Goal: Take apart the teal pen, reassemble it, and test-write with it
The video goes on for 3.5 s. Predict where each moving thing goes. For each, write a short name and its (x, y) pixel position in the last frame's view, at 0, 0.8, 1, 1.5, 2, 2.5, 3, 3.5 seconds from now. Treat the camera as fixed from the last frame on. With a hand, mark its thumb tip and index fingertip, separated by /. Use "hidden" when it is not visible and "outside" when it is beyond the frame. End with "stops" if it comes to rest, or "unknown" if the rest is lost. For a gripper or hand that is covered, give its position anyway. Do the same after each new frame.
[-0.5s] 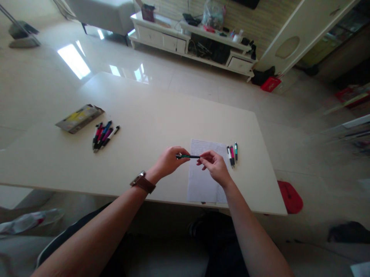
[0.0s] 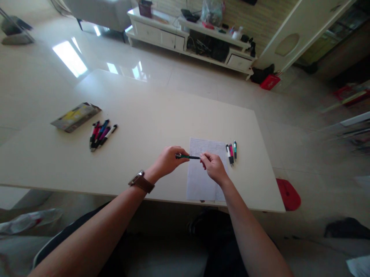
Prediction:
teal pen with black grip: (188, 157) (187, 167) (187, 166) (187, 168) (215, 158) (214, 160) (213, 161) (215, 159)
white sheet of paper with writing: (207, 171) (207, 171) (207, 171) (207, 171) (208, 169) (204, 179) stops
left hand: (190, 159)/(190, 158) (183, 169)/(184, 170) (185, 168)/(186, 167) (185, 169)/(185, 170) (191, 190)/(202, 179) (186, 202)/(199, 188) (186, 199)/(200, 189) (187, 199)/(201, 189)
right hand: (200, 154)/(202, 164) (190, 170)/(190, 171) (192, 170)/(192, 171) (191, 172)/(192, 171) (206, 154)/(206, 159) (203, 158)/(204, 159) (203, 160)/(205, 163) (204, 155)/(205, 161)

